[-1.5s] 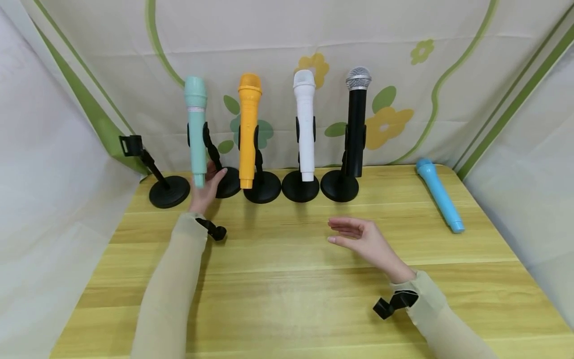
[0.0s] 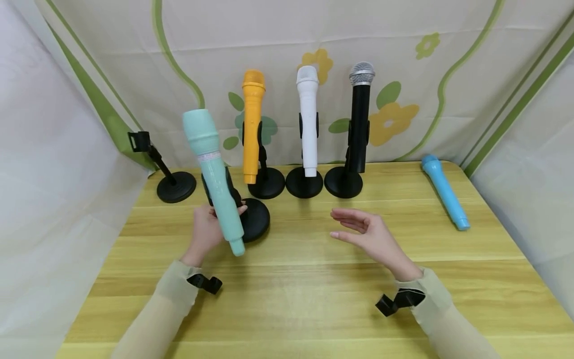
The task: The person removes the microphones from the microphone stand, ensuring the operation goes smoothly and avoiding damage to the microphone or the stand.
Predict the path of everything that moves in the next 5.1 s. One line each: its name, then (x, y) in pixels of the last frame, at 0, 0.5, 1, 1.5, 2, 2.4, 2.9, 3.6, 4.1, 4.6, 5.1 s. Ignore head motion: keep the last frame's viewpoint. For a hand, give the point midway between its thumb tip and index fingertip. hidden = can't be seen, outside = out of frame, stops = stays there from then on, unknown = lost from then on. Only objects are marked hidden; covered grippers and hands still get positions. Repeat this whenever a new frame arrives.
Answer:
mint green microphone: (215, 182) (263, 201) (302, 213) (307, 212) (307, 213) (306, 213) (306, 211) (306, 193) stops
black microphone stand: (238, 200) (271, 219) (300, 231) (305, 233) stops
left hand: (240, 213) (265, 225) (297, 235) (303, 235) (304, 233) stops
right hand: (335, 223) (329, 221) (327, 216) (318, 206) (308, 197) (305, 195) (305, 193) (306, 171) (306, 179) (305, 196) (304, 197)

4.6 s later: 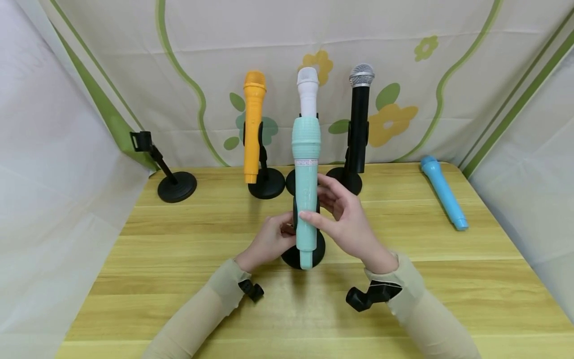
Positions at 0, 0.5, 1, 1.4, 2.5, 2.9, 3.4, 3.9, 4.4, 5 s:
mint green microphone: (307, 192) (306, 191) (307, 185) (308, 176) (308, 160) (309, 156) (309, 150) (322, 136) (343, 123) (371, 115)
right hand: (306, 195) (304, 196) (304, 190) (306, 179) (309, 159) (309, 155) (309, 149) (321, 134) (339, 126) (356, 128)

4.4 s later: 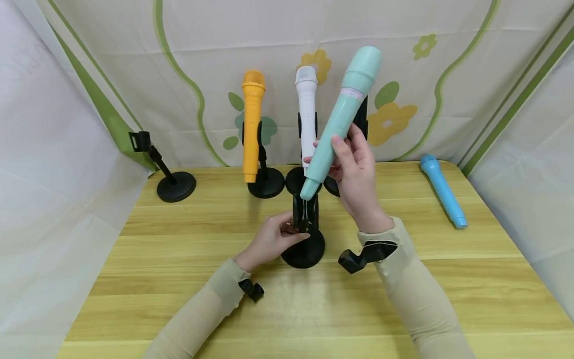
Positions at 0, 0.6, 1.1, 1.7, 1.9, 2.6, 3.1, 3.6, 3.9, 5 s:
mint green microphone: (341, 122) (369, 114) (380, 120) (398, 147) (403, 152) (403, 171) (423, 166) (430, 172) (425, 186) (425, 193)
right hand: (337, 125) (354, 127) (369, 142) (387, 162) (393, 167) (407, 178) (430, 174) (438, 175) (432, 184) (433, 195)

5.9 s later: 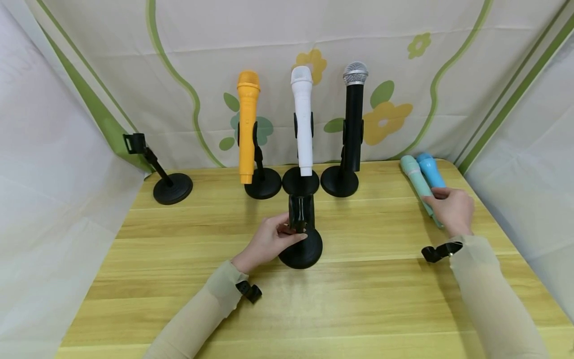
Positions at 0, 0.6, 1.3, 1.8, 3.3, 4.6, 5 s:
right hand: (430, 193) (435, 188) (430, 173) (409, 168) (303, 201) (303, 208) (302, 208)

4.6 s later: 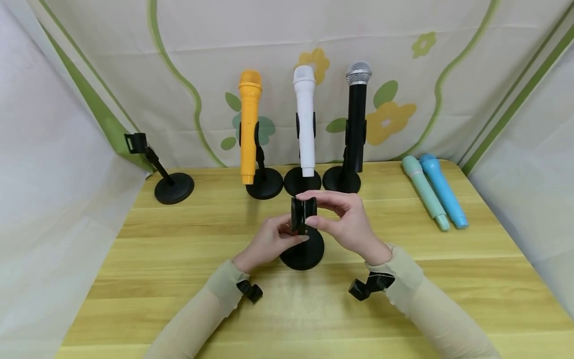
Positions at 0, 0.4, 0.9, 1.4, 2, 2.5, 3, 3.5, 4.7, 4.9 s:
black microphone stand: (303, 234) (303, 235) (303, 235) (303, 235) (303, 237) (302, 237) (302, 237) (302, 237) (296, 236) (282, 233)
left hand: (308, 232) (307, 231) (307, 232) (307, 233) (305, 233) (306, 235) (306, 234) (306, 232) (301, 230) (286, 230)

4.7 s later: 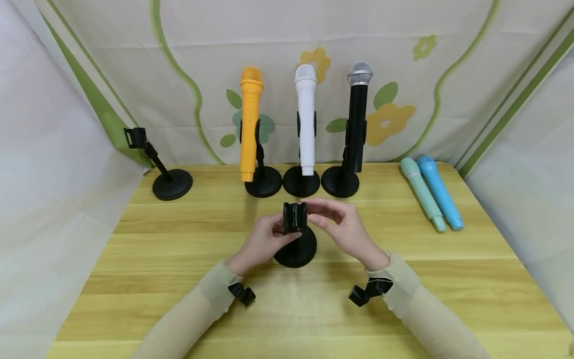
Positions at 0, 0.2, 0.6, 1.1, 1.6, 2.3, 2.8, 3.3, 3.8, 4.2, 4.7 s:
black microphone stand: (295, 234) (281, 232) (248, 223) (214, 205) (204, 179) (203, 167) stops
orange microphone: (249, 124) (249, 124) (249, 124) (249, 124) (249, 124) (249, 124) (249, 125) (249, 126) (247, 128) (246, 145) (255, 162)
black microphone stand: (260, 162) (260, 162) (260, 162) (260, 162) (260, 162) (257, 162) (258, 163) (257, 164) (257, 167) (255, 181) (260, 197)
left hand: (300, 229) (285, 228) (254, 221) (218, 204) (205, 178) (204, 165) stops
right hand: (306, 209) (305, 204) (292, 200) (269, 178) (258, 151) (255, 148) (256, 148) (256, 148) (254, 152) (253, 167) (258, 185)

